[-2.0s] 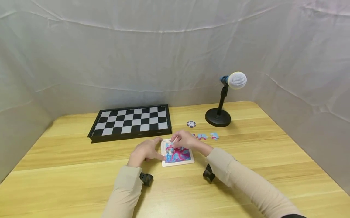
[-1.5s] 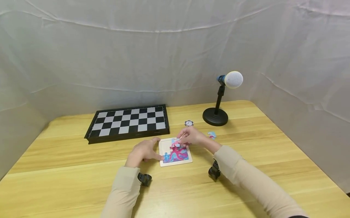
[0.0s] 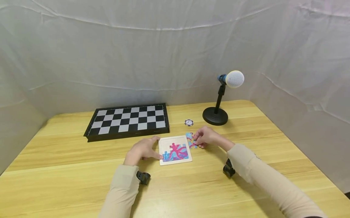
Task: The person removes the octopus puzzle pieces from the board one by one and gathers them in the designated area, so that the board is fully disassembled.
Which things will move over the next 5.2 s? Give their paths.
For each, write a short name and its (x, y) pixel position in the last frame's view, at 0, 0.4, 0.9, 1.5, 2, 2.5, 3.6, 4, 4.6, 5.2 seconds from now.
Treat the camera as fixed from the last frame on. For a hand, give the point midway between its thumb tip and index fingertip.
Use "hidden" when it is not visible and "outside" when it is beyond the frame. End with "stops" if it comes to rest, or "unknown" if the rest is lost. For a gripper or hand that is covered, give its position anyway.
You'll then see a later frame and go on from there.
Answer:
right hand: (196, 142) (193, 141) (183, 141) (176, 144) (175, 147) (175, 148) (176, 148) (174, 146) stops

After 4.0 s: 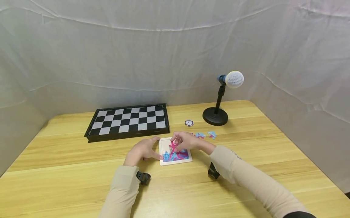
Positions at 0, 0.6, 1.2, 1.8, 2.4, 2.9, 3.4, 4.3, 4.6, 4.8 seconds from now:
pink octopus body puzzle piece: (173, 147) (173, 148) (172, 148) (178, 146) (186, 142) (197, 141) (206, 144) stops
right hand: (174, 147) (173, 144) (173, 144) (180, 142) (189, 142) (202, 140) (209, 142) (209, 143) (206, 141) (202, 141)

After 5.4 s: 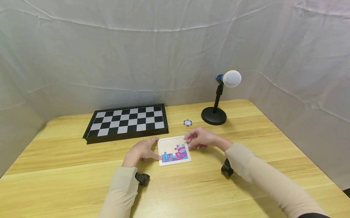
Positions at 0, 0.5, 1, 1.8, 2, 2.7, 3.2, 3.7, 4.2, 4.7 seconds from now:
light blue puzzle piece with pink curve: (181, 148) (181, 148) (181, 149) (181, 148) (181, 147) (181, 147) (182, 145) (186, 144) (198, 139) (210, 136)
right hand: (187, 143) (182, 146) (181, 149) (181, 149) (181, 149) (181, 148) (183, 145) (188, 140) (200, 136) (214, 134)

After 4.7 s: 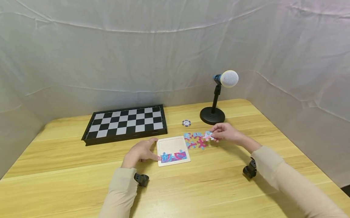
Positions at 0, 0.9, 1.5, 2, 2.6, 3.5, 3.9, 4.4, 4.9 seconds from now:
light blue puzzle piece with pink curve: (208, 136) (212, 143) stops
right hand: (212, 134) (216, 140) (215, 137) (205, 136) (190, 139) (171, 151) (169, 153) (170, 156) (169, 157)

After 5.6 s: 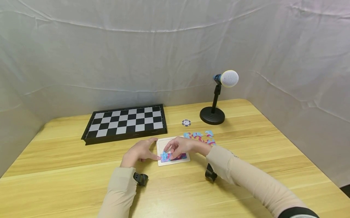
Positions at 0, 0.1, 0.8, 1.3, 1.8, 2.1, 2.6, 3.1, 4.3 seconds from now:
blue and purple corner puzzle piece: (165, 157) (165, 157) (165, 156) (165, 156) (167, 156) (170, 152) (181, 149) (191, 149) (195, 156)
right hand: (169, 155) (169, 155) (167, 152) (168, 151) (169, 150) (173, 147) (184, 144) (194, 144) (198, 149)

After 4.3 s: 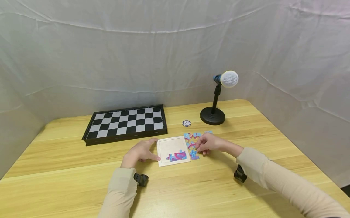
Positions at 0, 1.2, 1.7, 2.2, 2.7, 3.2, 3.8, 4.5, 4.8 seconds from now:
right hand: (198, 150) (179, 153) (176, 156) (177, 157) (177, 157) (177, 155) (177, 153) (178, 151) (181, 150)

